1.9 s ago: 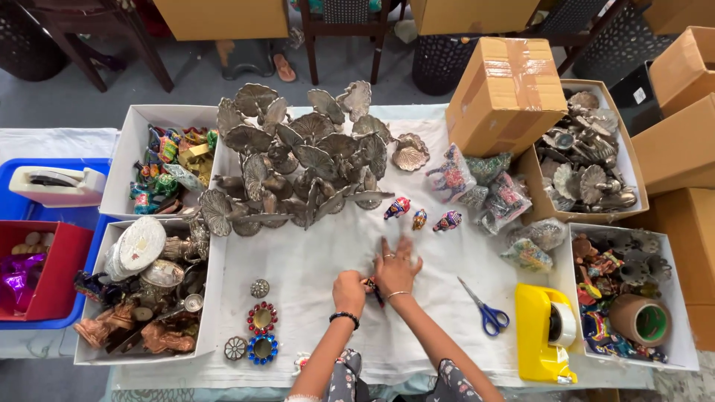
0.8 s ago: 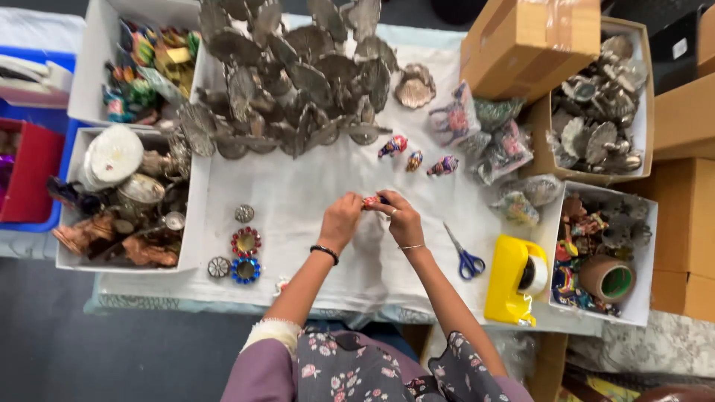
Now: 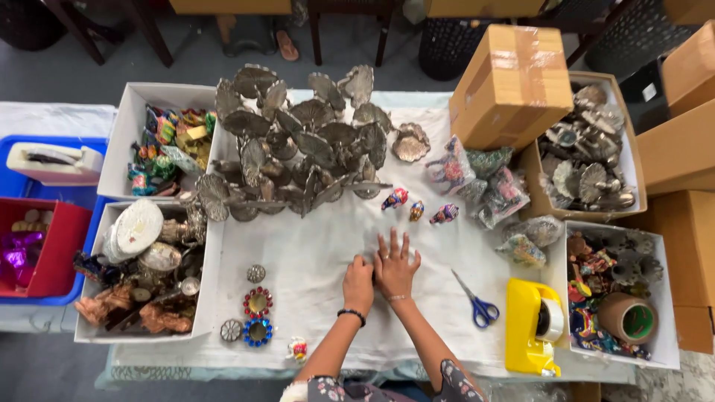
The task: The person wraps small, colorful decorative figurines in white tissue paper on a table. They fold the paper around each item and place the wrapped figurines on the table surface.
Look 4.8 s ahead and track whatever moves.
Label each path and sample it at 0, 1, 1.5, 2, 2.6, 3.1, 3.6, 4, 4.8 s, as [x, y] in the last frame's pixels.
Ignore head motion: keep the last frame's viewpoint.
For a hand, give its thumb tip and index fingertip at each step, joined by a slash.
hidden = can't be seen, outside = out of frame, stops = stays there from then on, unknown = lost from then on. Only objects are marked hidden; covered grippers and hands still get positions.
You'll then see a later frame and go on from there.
dark blue painted elephant figurine: [374, 271] [380, 262] [361, 267] [366, 254] [360, 267] [359, 253] [361, 261] [367, 247] [360, 254]
white tissue paper: hidden [415, 244] [370, 241] [404, 249] [366, 255] [371, 246] [362, 241] [375, 241] [362, 228]
left hand: [369, 272]/[370, 273] [373, 277]/[371, 276] [354, 257]/[357, 276] [362, 265]/[351, 261] [356, 274]/[353, 265] [363, 263]/[358, 261] stops
right hand: [377, 255]/[382, 233] [417, 236]/[422, 226] [363, 253]/[359, 238] [420, 236]/[408, 235] [370, 267]/[365, 249] [370, 274]/[362, 245] [364, 262]/[349, 238] [378, 256]/[370, 243] [362, 262]/[359, 230]

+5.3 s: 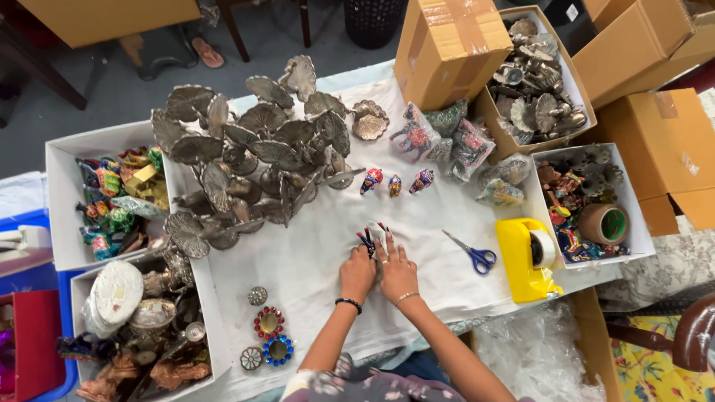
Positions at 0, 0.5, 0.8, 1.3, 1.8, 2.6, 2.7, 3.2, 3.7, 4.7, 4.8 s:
dark blue painted elephant figurine: [368, 242] [367, 244] [363, 253] [374, 241] [376, 268] [369, 244] [357, 244] [363, 253] [363, 260] [409, 256] [409, 257]
white tissue paper: [380, 232] [373, 231] [370, 238] [373, 237] [361, 256] [355, 259] [354, 260] [350, 262] [352, 261] [357, 258] [364, 253]
left hand: [373, 260]/[364, 254] [371, 254]/[357, 247] [380, 261]/[356, 245] [373, 250]/[371, 229] [377, 260]/[362, 252] [365, 257]/[360, 240] [357, 259]/[359, 246] [337, 263]/[359, 248] [345, 266]/[364, 260] [372, 257]/[361, 256] [373, 254]/[366, 254]
right hand: [385, 275]/[378, 241] [382, 264]/[369, 235] [379, 263]/[364, 240] [387, 272]/[369, 254] [386, 258]/[377, 255] [367, 242]/[367, 233] [362, 254]/[366, 234] [356, 258]/[354, 244] [359, 276]/[356, 254] [418, 248]/[410, 242] [418, 250]/[410, 243]

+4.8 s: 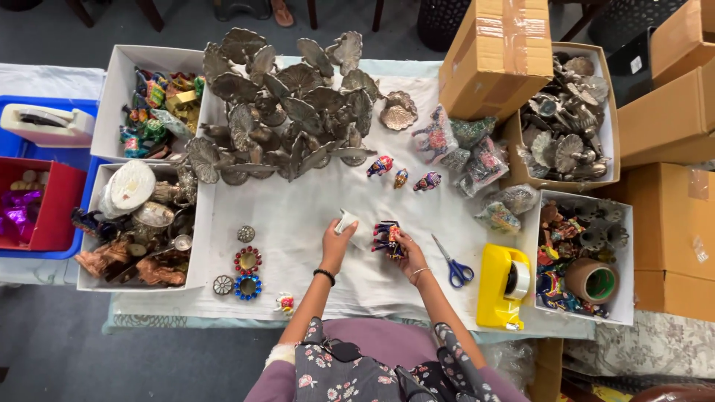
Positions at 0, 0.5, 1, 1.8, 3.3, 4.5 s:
dark blue painted elephant figurine: [388, 239] [408, 220] [391, 211] [377, 223] [377, 209] [373, 216]
white tissue paper: [346, 221] [354, 213] [391, 225] [372, 205] [365, 200] [361, 217]
left hand: [354, 223]/[349, 223] [346, 218]/[354, 214] [396, 244]/[402, 231] [359, 202]/[382, 199] [375, 213]/[363, 191] [362, 218]/[367, 210]
right hand: [398, 235]/[394, 227] [408, 225]/[416, 212] [398, 230]/[389, 223] [375, 232]/[386, 208] [373, 217]/[376, 191] [367, 222]/[374, 203]

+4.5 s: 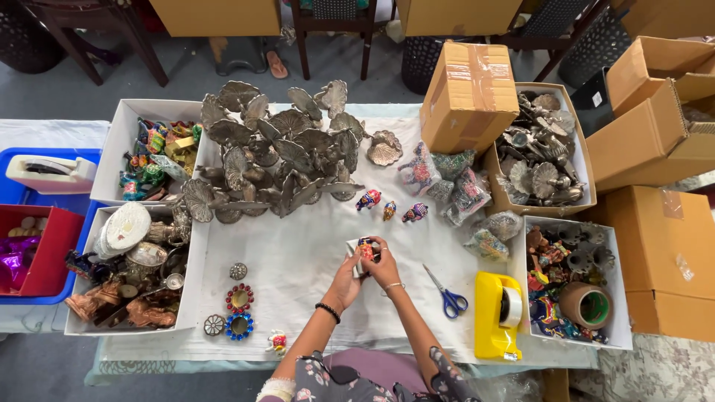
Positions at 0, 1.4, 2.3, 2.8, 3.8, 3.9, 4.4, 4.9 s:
dark blue painted elephant figurine: [368, 251] [367, 263] [392, 269] [381, 259] [431, 278] [430, 278] [403, 286] [370, 266]
white tissue paper: [355, 252] [356, 278] [354, 251] [343, 261] [355, 248] [352, 244] [367, 266] [362, 259]
left hand: [357, 253]/[361, 245] [351, 283]/[353, 261] [348, 250]/[352, 244] [342, 273]/[343, 270] [343, 259]/[352, 253] [334, 241]/[339, 238] [369, 290]/[375, 279] [366, 301]/[369, 284]
right hand: [362, 257]/[368, 238] [366, 259]/[362, 250] [398, 261]/[393, 254] [376, 255]/[386, 248] [425, 277]/[434, 268] [424, 277]/[433, 267] [409, 277]/[407, 271] [371, 259]/[369, 250]

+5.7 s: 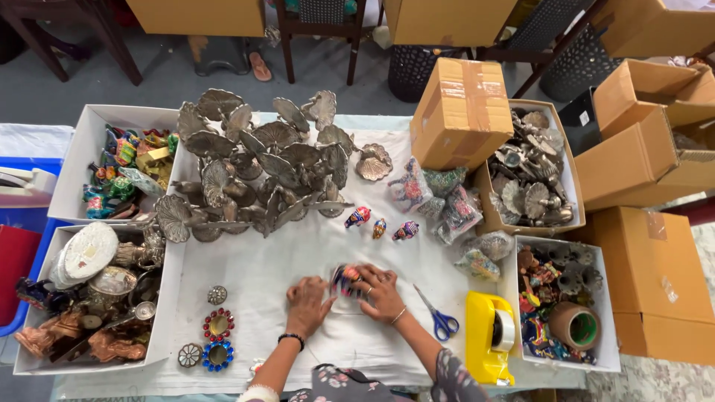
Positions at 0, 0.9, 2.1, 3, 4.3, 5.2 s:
dark blue painted elephant figurine: [349, 281] [361, 275] [360, 273] [353, 276] [342, 295] [362, 273]
white tissue paper: [338, 287] [342, 287] [343, 293] [340, 292] [333, 303] [346, 296]
left hand: [334, 301]/[328, 288] [343, 311]/[332, 274] [343, 313]/[329, 275] [343, 314]/[328, 276] [342, 323]/[327, 283] [339, 316]/[333, 285]
right hand: [361, 300]/[355, 280] [363, 288]/[368, 283] [360, 293]/[362, 280] [358, 298]/[362, 280] [351, 318]/[351, 304] [362, 294]/[367, 282]

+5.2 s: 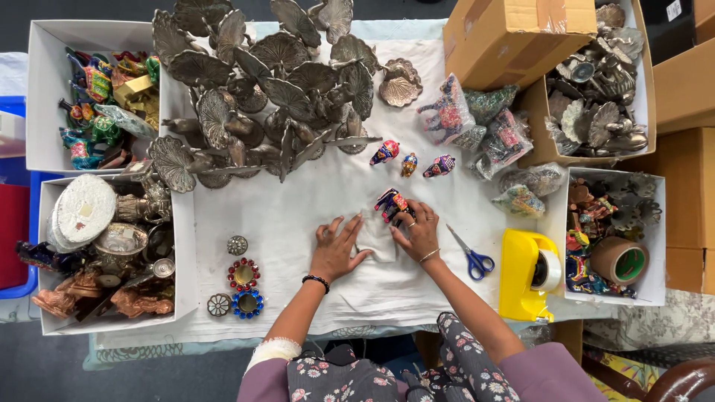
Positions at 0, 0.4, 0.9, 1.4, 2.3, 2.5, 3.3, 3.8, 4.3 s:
dark blue painted elephant figurine: [392, 207] [380, 219] [386, 213] [393, 205] [388, 209] [384, 220] [374, 231] [374, 221] [375, 228]
left hand: [369, 252]/[361, 222] [368, 253]/[352, 216] [372, 262]/[360, 235] [370, 265]/[364, 253] [368, 263]/[365, 247] [365, 250]/[358, 232] [372, 252]/[355, 216] stops
right hand: [392, 229]/[398, 216] [387, 240]/[390, 227] [388, 239]/[392, 223] [392, 230]/[397, 216] [391, 232]/[396, 216] [392, 237]/[399, 217] [388, 251]/[380, 223] stops

